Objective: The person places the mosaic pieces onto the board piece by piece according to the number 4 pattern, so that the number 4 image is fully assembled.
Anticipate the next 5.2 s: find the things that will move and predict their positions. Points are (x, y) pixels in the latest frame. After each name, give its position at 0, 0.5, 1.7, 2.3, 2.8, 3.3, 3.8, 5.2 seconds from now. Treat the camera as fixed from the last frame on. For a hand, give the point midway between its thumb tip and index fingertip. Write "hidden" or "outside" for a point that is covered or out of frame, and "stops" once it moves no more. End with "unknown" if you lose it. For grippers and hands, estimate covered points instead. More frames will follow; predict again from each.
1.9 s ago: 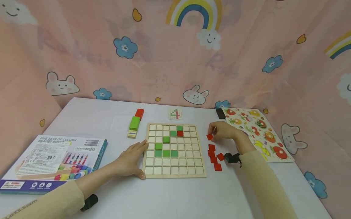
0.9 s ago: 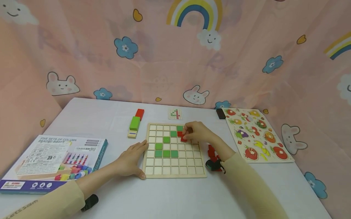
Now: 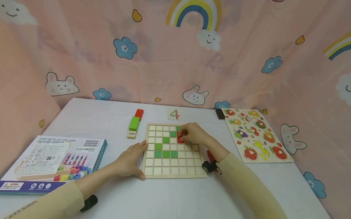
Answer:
red square mosaic tile: (211, 148) (211, 148) (210, 142) (193, 139) (182, 145) stops
right hand: (180, 139) (200, 136) (211, 143) (192, 138) (182, 144) (182, 145) (190, 143) (209, 147)

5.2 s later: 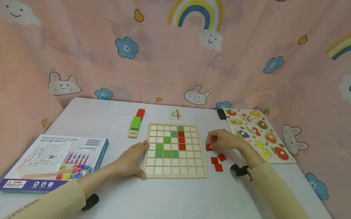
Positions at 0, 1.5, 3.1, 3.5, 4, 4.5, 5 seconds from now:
red square mosaic tile: (209, 148) (183, 154) stops
red square mosaic tile: (214, 161) (214, 161) (211, 153) (200, 152) (185, 158) (183, 161) (183, 162)
right hand: (210, 147) (184, 153) (212, 153) (200, 152) (186, 157) (184, 161) (191, 155)

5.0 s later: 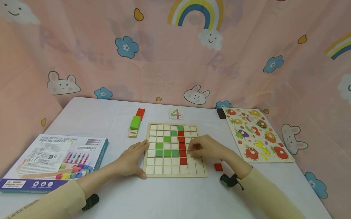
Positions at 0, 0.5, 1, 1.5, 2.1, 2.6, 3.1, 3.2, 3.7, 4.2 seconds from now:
red square mosaic tile: (221, 157) (221, 157) (220, 155) (216, 149) (191, 158) (185, 168) stops
right hand: (191, 155) (218, 155) (219, 156) (215, 151) (192, 158) (185, 168) (188, 167) (192, 164) (216, 162) (218, 168)

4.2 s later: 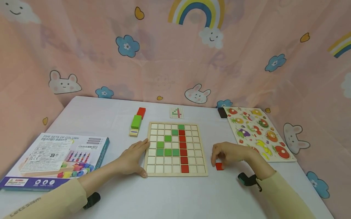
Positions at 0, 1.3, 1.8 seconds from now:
red square mosaic tile: (219, 166) (198, 150) hidden
right hand: (218, 168) (198, 148) unknown

